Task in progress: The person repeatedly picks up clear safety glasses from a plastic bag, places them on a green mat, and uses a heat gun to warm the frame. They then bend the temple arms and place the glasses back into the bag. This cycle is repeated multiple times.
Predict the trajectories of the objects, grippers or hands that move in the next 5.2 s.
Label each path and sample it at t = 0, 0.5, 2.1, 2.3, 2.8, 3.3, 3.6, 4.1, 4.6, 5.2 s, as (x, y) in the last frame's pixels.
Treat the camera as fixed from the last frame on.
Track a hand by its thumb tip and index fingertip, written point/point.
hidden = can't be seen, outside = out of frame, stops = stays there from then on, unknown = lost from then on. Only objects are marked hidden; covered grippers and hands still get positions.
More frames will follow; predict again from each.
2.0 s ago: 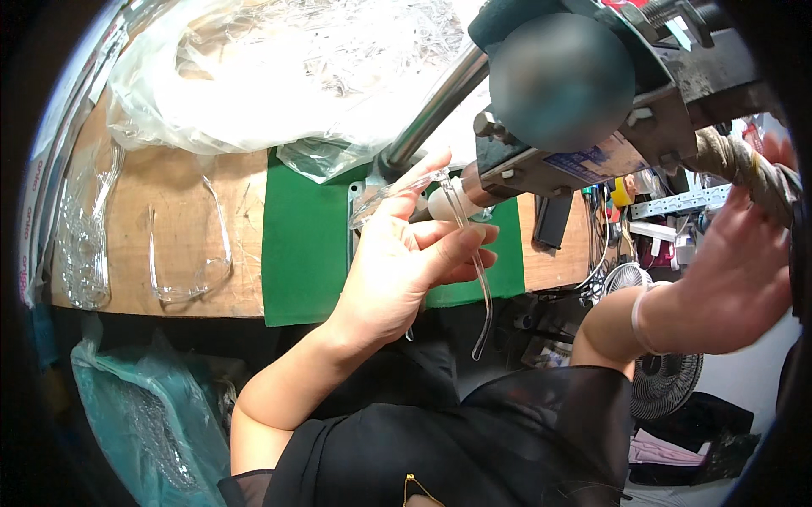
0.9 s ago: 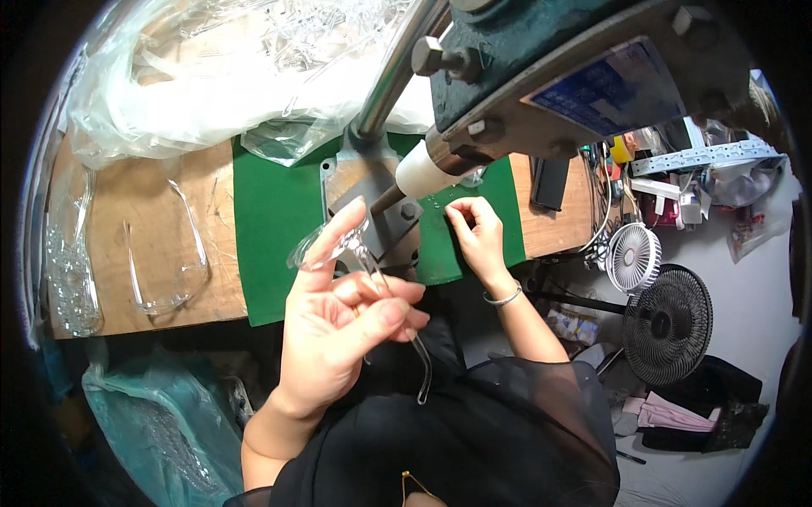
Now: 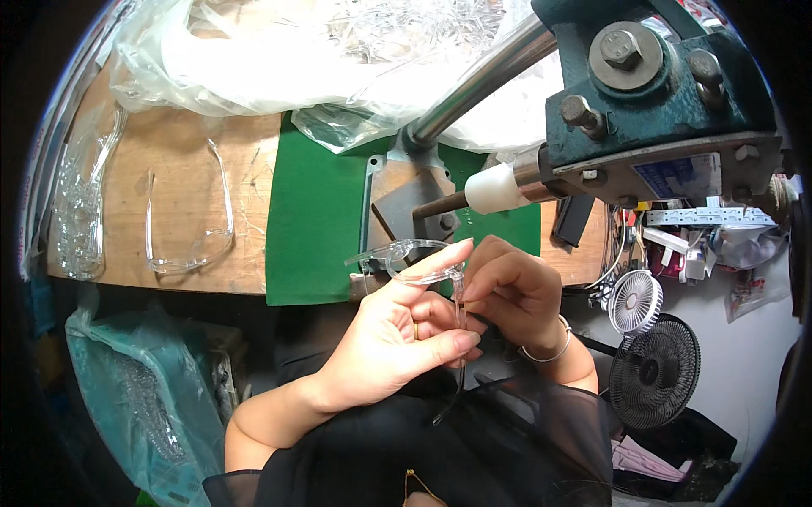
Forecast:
clear glasses frame: (412, 261) (414, 257) (401, 244) (368, 255) (387, 292) (392, 294) (411, 262) (461, 199) (358, 244) (181, 252)
cloth-wrapped press lever: hidden hidden (786, 209) (786, 209) (786, 209) (786, 209) (786, 209) (746, 301) (774, 205) (778, 221)
left hand: (469, 341)/(459, 245) (470, 344)/(461, 246) (428, 270)/(420, 218) (369, 228)/(396, 241) (459, 330)/(453, 241) (459, 339)/(455, 252) (472, 294)/(457, 198) (530, 222)/(502, 159) (405, 254)/(374, 189) (254, 174)/(236, 162)
right hand: (460, 303)/(469, 293) (472, 305)/(482, 290) (485, 215)/(489, 214) (495, 217)/(497, 219) (451, 311)/(462, 299) (455, 316)/(465, 300) (665, 272)/(643, 244) (699, 488)/(738, 434) unknown

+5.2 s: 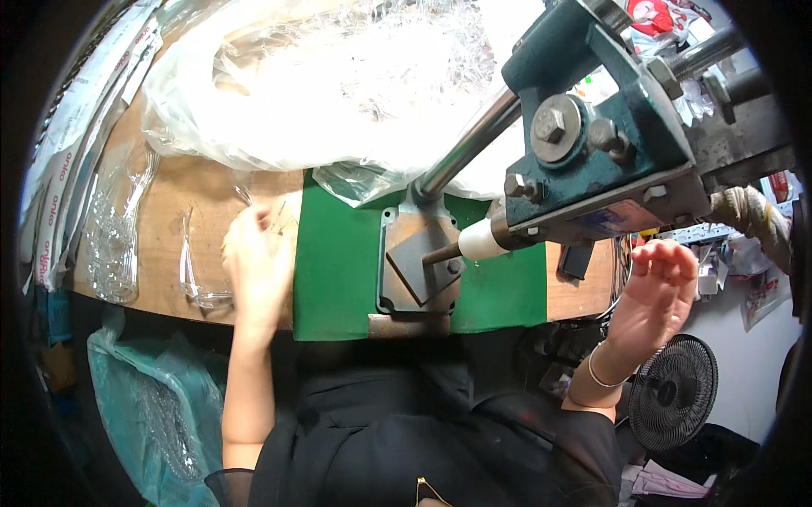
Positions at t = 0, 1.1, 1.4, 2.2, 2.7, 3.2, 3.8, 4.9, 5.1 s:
clear glasses frame: (216, 289) hidden hidden (232, 278) stops
clear glasses frame: hidden (327, 228) (310, 247) (349, 232) (371, 289) (408, 310) (416, 311) stops
left hand: (282, 225)/(266, 214) (343, 170)/(352, 140) (270, 229)/(302, 159) (271, 288)/(296, 282) (436, 336)/(426, 266) (456, 364)/(448, 289) (460, 365)/(453, 295) (465, 368)/(462, 297) (465, 368)/(461, 296)
right hand: (669, 298)/(675, 245) (554, 283)/(553, 281) (545, 296)/(546, 297) (470, 281)/(474, 281) (466, 282)/(473, 280) (450, 337)/(459, 327) (452, 340)/(462, 328) stops

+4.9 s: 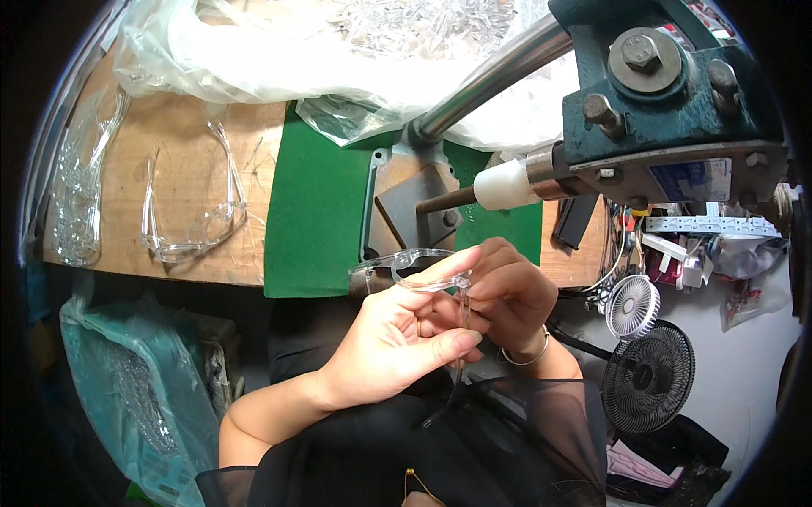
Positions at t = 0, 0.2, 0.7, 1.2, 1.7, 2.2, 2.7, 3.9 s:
clear glasses frame: (414, 270) (411, 268) (412, 270) (455, 175) (469, 173) (374, 154) (401, 254) (390, 293)
left hand: (470, 338)/(466, 253) (471, 338)/(464, 252) (470, 341)/(464, 250) (530, 220)/(493, 145) (527, 219)/(499, 145) (436, 261)/(401, 171) (380, 226)/(401, 218) (455, 336)/(451, 252)

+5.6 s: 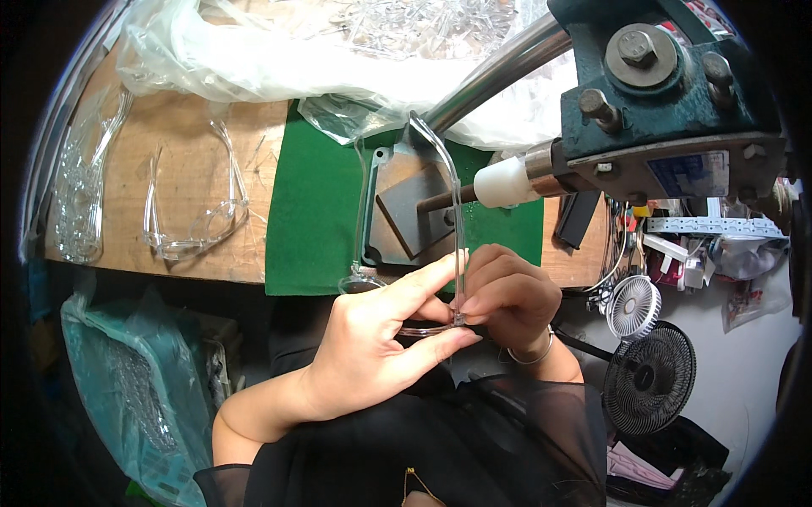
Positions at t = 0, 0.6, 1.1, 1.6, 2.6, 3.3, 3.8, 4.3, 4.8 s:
clear glasses frame: (400, 298) (417, 259) (474, 198) (341, 240) (187, 227) stops
clear glasses frame: hidden hidden hidden hidden hidden (325, 68) (267, 0) (316, 205) (382, 244)
cloth-wrapped press lever: hidden hidden (762, 311) (773, 270) (781, 216) (781, 216) (781, 216) hidden hidden
left hand: (459, 341)/(454, 248) (472, 295)/(466, 206) (537, 217)/(509, 159) (384, 256)/(341, 184) (390, 47)/(371, 32) (302, 50)/(304, 48) outside (361, 237)/(332, 154) (435, 283)/(414, 205)
right hand: (456, 317)/(466, 305) (648, 280)/(636, 241) (692, 492)/(738, 430) unknown

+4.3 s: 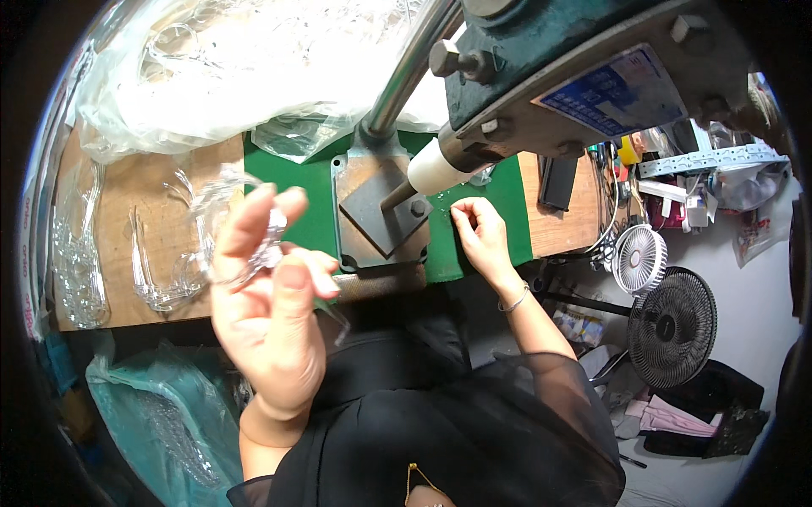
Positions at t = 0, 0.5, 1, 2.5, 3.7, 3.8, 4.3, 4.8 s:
clear glasses frame: (247, 241) (332, 256) (358, 268) (387, 169) (356, 267) (321, 254) (366, 278) (362, 296)
left hand: (288, 261)/(256, 189) (388, 283)/(359, 210) (431, 334)/(406, 240) (476, 205)/(424, 124) (342, 263)/(340, 243) (314, 239)/(351, 223) (410, 299)/(383, 217) (432, 321)/(409, 243)
right hand: (453, 214)/(456, 212) (447, 216)/(453, 215) (416, 302)/(425, 289) unknown

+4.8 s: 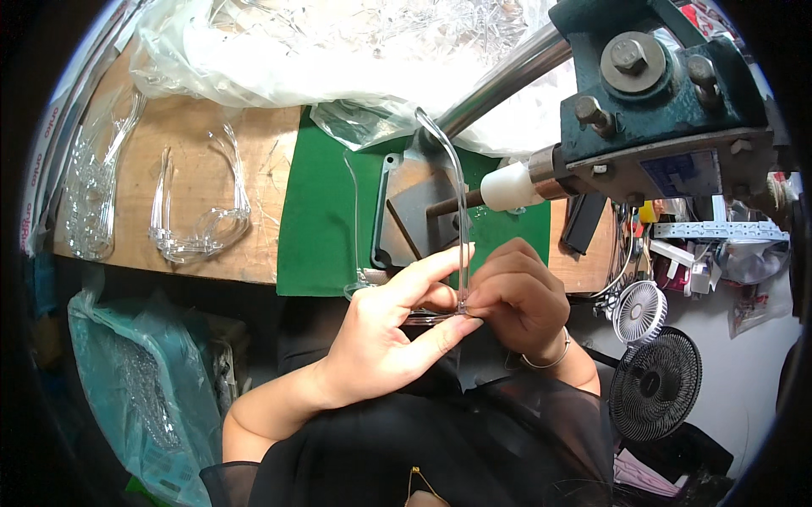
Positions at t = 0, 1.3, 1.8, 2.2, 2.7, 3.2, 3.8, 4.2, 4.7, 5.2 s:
clear glasses frame: (406, 289) (460, 228) (493, 201) (422, 228) (186, 226) hidden hidden hidden (227, 212) (227, 212)
clear glasses frame: hidden hidden hidden hidden hidden hidden (294, 272) (338, 154) (400, 242) (419, 264)
cloth-wrapped press lever: hidden hidden (761, 295) (772, 242) (775, 201) (775, 201) (775, 201) hidden hidden hidden
left hand: (468, 326)/(463, 248) (511, 267)/(500, 185) (531, 217)/(512, 150) (467, 250)/(429, 171) (266, 206)/(250, 194) outside/(273, 5) (254, 162)/(273, 112) (239, 201)/(281, 200) (461, 310)/(450, 222) (475, 334)/(468, 250)
right hand: (461, 304)/(472, 295) (736, 291)/(736, 252) unknown

